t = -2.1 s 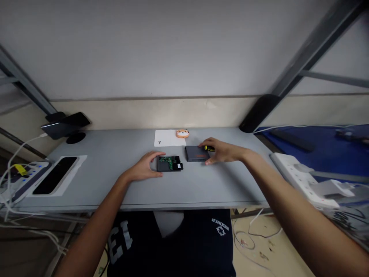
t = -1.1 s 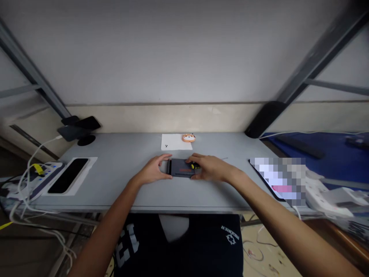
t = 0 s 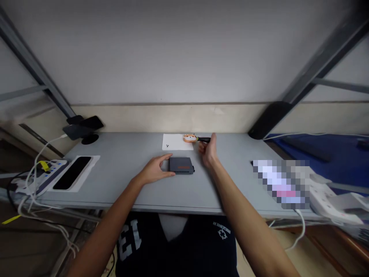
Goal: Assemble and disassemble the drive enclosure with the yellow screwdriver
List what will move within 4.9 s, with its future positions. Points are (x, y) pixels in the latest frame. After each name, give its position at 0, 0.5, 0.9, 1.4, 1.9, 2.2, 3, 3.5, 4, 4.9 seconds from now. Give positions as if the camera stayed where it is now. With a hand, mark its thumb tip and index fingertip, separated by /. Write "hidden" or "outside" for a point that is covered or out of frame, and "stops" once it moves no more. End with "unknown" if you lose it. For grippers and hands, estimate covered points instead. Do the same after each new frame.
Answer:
yellow and black screwdriver: (199, 139) (184, 147) (188, 144) (194, 146) (191, 147) (192, 147) (192, 147) (193, 146) (198, 143) (183, 145)
gray enclosure cover: (181, 165) (180, 163) (180, 157) (182, 154) stops
left hand: (175, 175)/(172, 156) (172, 166)/(171, 158) (172, 157)/(173, 158) (177, 157)/(175, 151) (170, 154)/(172, 151) (170, 153)/(172, 153) (173, 150)/(172, 150) (172, 150)/(172, 149) (173, 151)/(172, 150) (166, 145)/(170, 147)
right hand: (213, 129)/(200, 138) (185, 144)/(185, 146) (193, 138)/(190, 144) (205, 134)/(197, 143) (203, 134)/(195, 144) (204, 134)/(196, 144) (204, 134)/(195, 144) (207, 134)/(198, 143) (213, 134)/(202, 141) (193, 138)/(186, 142)

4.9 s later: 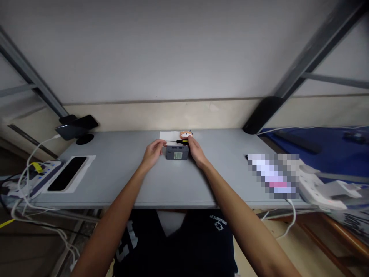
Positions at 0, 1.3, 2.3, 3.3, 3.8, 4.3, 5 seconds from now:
yellow and black screwdriver: (180, 142) (197, 141) (196, 144) (195, 144) (196, 143) stops
left hand: (163, 142)/(166, 145) (169, 152)/(173, 148) (172, 151)/(176, 148) (172, 151)/(176, 147) (172, 151)/(176, 147) (171, 151)/(176, 147) (172, 152)/(178, 149)
right hand: (189, 134)/(182, 139) (206, 133)/(203, 138) (204, 136)/(202, 140) (202, 137)/(200, 140) (203, 137)/(202, 140) (203, 137)/(202, 140) (206, 137)/(205, 140)

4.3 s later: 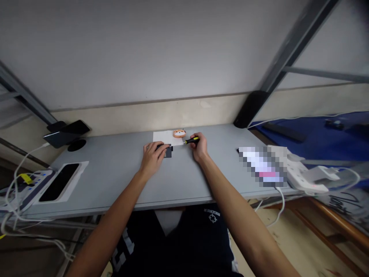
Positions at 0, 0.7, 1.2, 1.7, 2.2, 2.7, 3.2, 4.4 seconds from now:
yellow and black screwdriver: (189, 141) (191, 141) (191, 139) (186, 137) (177, 140) (175, 143) (180, 139) (180, 143)
left hand: (165, 150)/(169, 146) (165, 152)/(171, 148) (163, 151)/(171, 148) (160, 151)/(160, 147) (160, 150)/(161, 149) (166, 160)/(165, 147) (167, 155)/(166, 152) (159, 147)/(162, 150)
right hand: (195, 134)/(194, 138) (197, 134)/(197, 137) (200, 134)/(199, 137) (196, 130)/(190, 135) (178, 137)/(176, 138) (177, 138)/(174, 142) (191, 130)/(183, 136) (191, 128)/(182, 139)

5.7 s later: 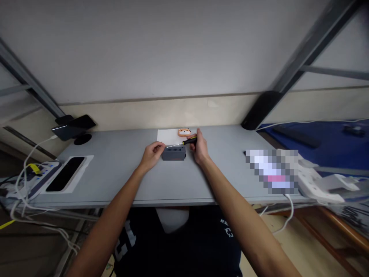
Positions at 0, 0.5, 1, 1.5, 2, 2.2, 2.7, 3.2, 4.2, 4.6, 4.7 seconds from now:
yellow and black screwdriver: (185, 142) (186, 141) (184, 139) (178, 141) (185, 137) (192, 136) (194, 140) stops
small black screw: (165, 146) (166, 146) (167, 140) (167, 138) (168, 136) (173, 136) (174, 144) hidden hidden hidden hidden
left hand: (165, 146)/(166, 149) (165, 147)/(165, 150) (165, 146)/(165, 150) (166, 148)/(168, 146) (163, 148)/(165, 147) (161, 147)/(165, 144) (170, 151)/(174, 146) (171, 152)/(174, 147) (171, 152)/(176, 148) (172, 152)/(178, 147) (169, 151)/(175, 145)
right hand: (198, 128)/(189, 138) (199, 128)/(189, 138) (197, 129)/(187, 136) (185, 133)/(179, 139) (197, 128)/(190, 134) (205, 127)/(197, 135) (208, 128)/(202, 138) stops

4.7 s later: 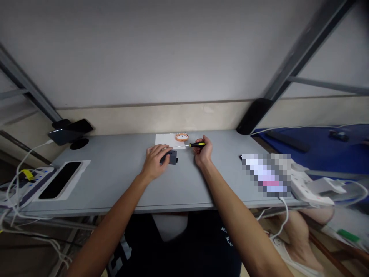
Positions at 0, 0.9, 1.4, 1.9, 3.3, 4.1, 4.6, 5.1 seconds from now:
yellow and black screwdriver: (193, 145) (205, 150) (186, 156) (183, 158) (186, 151) (190, 151) (188, 152) (193, 148)
left hand: (166, 155)/(172, 150) (161, 153)/(164, 151) (161, 153)/(164, 150) (161, 153)/(163, 150) (169, 159)/(169, 159) (161, 144)/(160, 145) (162, 145)/(161, 145) (166, 159)/(167, 154)
right hand: (204, 135)/(199, 143) (214, 137)/(205, 148) (189, 142)/(184, 156) (184, 143)/(180, 157) (197, 139)/(190, 148) (200, 141)/(193, 147) (199, 141)/(192, 147) (206, 140)/(199, 146)

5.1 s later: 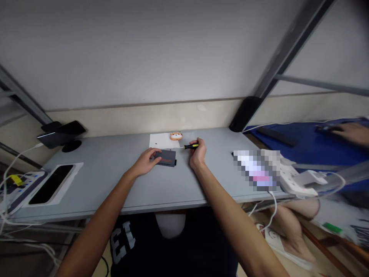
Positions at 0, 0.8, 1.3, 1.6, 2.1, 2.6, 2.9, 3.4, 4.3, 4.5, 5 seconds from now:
yellow and black screwdriver: (187, 146) (182, 152) (181, 153) (184, 148) (185, 147) (175, 147) (174, 148) (177, 147) (181, 143) (177, 143) (177, 142)
gray enclosure cover: (165, 158) (156, 168) (155, 168) (155, 168) (162, 169) (162, 170) (162, 170) (162, 170) (162, 170) (163, 169) (173, 161)
small black screw: hidden hidden (165, 160) (168, 153) (169, 150) (157, 149) (157, 151) (156, 149) (155, 146) stops
left hand: (160, 158)/(162, 154) (155, 153)/(159, 156) (155, 153)/(159, 155) (157, 155)/(160, 156) (159, 156)/(160, 155) (157, 153)/(158, 149) (157, 153)/(158, 151) (153, 145)/(155, 146) (152, 176)/(158, 156) (157, 177)/(163, 157) (169, 171)/(170, 156)
right hand: (199, 138)/(192, 144) (189, 138)/(183, 149) (191, 137)/(183, 148) (197, 137)/(187, 145) (196, 137)/(187, 144) (188, 135)/(179, 143) (185, 135)/(177, 145) (190, 135)/(181, 143) (195, 134)/(186, 141) (189, 134)/(183, 141) (189, 136)/(183, 141)

